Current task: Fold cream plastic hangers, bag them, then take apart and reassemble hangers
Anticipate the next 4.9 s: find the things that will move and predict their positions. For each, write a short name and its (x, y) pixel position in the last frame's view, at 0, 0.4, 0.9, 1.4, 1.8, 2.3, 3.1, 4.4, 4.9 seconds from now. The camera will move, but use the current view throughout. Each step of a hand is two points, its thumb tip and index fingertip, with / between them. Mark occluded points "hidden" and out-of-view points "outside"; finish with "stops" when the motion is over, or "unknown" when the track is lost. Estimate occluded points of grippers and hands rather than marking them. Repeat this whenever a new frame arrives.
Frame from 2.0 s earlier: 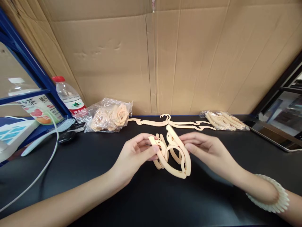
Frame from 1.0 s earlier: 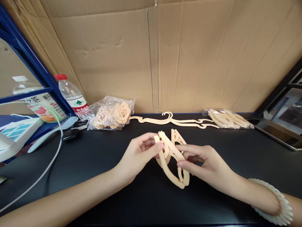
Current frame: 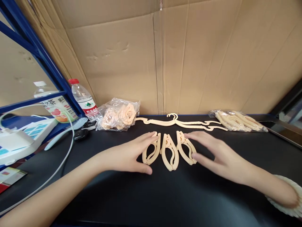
cream folding hanger: (151, 149) (154, 143) (157, 139) (159, 135) (160, 135) (157, 144) stops
cream folding hanger: (170, 153) (171, 150) (173, 149) (173, 143) stops
cream folding hanger: (186, 148) (187, 145) (189, 140) (189, 137) (193, 145) stops
left hand: (154, 172)/(161, 137) (173, 200)/(174, 153) unknown

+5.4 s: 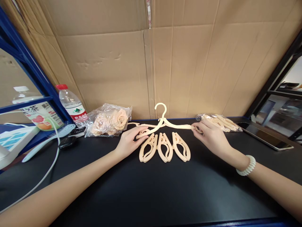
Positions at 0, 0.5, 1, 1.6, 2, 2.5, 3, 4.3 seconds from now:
cream folding hanger: (164, 122) (165, 123) (162, 121) (170, 128) (171, 157) (173, 157) (175, 164) (133, 151)
left hand: (147, 135)/(147, 128) (143, 133)/(147, 128) (144, 133)/(144, 127) (148, 134)/(146, 123) (163, 148)/(160, 144) (166, 151)/(162, 149) (169, 155)/(169, 153) (140, 137)/(137, 136)
right hand: (194, 128)/(192, 129) (195, 128)/(191, 127) (189, 132)/(187, 125) (200, 121)/(199, 126) (182, 146)/(182, 156) (177, 155)/(179, 164) (176, 166)/(180, 175) (185, 142)/(175, 148)

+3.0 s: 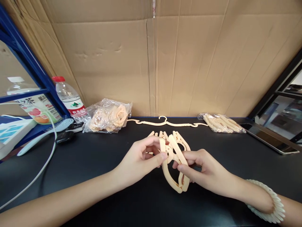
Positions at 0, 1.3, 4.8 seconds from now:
cream folding hanger: (175, 165) (133, 148) (140, 135)
left hand: (169, 156)/(170, 153) (139, 135)/(136, 134) (150, 141)/(155, 140)
right hand: (176, 167)/(180, 177) (187, 143)/(175, 148) unknown

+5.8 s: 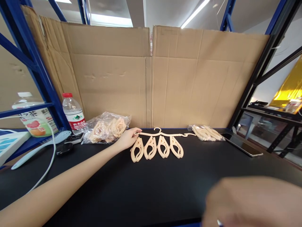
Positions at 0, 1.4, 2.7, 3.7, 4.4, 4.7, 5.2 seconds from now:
cream folding hanger: (160, 133) (163, 145) (160, 130) (166, 163) (167, 173) (176, 187) (193, 147)
left hand: (137, 135)/(142, 133) (147, 144)/(143, 139) (140, 137)/(138, 134) (157, 158)/(153, 154) (158, 157)/(156, 154) (167, 166)/(163, 167) (146, 151)/(149, 144)
right hand: (202, 192)/(196, 191) (190, 135)/(189, 134) (186, 137)/(185, 133) (173, 159)/(167, 148) (170, 170)/(162, 159) (164, 177)/(166, 183) (187, 139)/(186, 136)

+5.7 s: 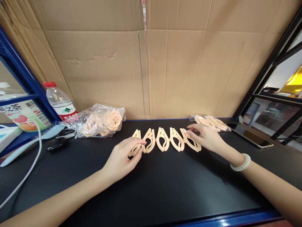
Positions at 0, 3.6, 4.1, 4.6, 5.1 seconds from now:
cream folding hanger: (191, 140) (187, 130) stops
clear plastic bag: (98, 117) (98, 117) (98, 117) (98, 115) (159, 157)
left hand: (143, 149)/(147, 144) (148, 143)/(150, 132) (146, 138)/(150, 129) (109, 120)/(113, 121) (164, 185)/(169, 176)

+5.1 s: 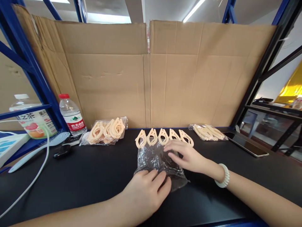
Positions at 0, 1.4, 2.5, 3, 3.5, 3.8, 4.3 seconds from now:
cream folding hanger: (186, 137) (186, 137) (200, 167) (206, 187) (188, 190) (175, 193) (168, 160)
clear plastic bag: (159, 165) (167, 165) (169, 167) (169, 167) (169, 167) (170, 161) (170, 158)
left hand: (165, 191)/(170, 183) (153, 175)/(167, 169) (157, 176)/(168, 168) (159, 181)/(170, 174) (160, 182)/(173, 174) (159, 182)/(174, 168) (158, 183)/(173, 165)
right hand: (170, 154)/(164, 152) (174, 155)/(175, 158) (216, 180)/(204, 167) outside/(206, 208) unknown

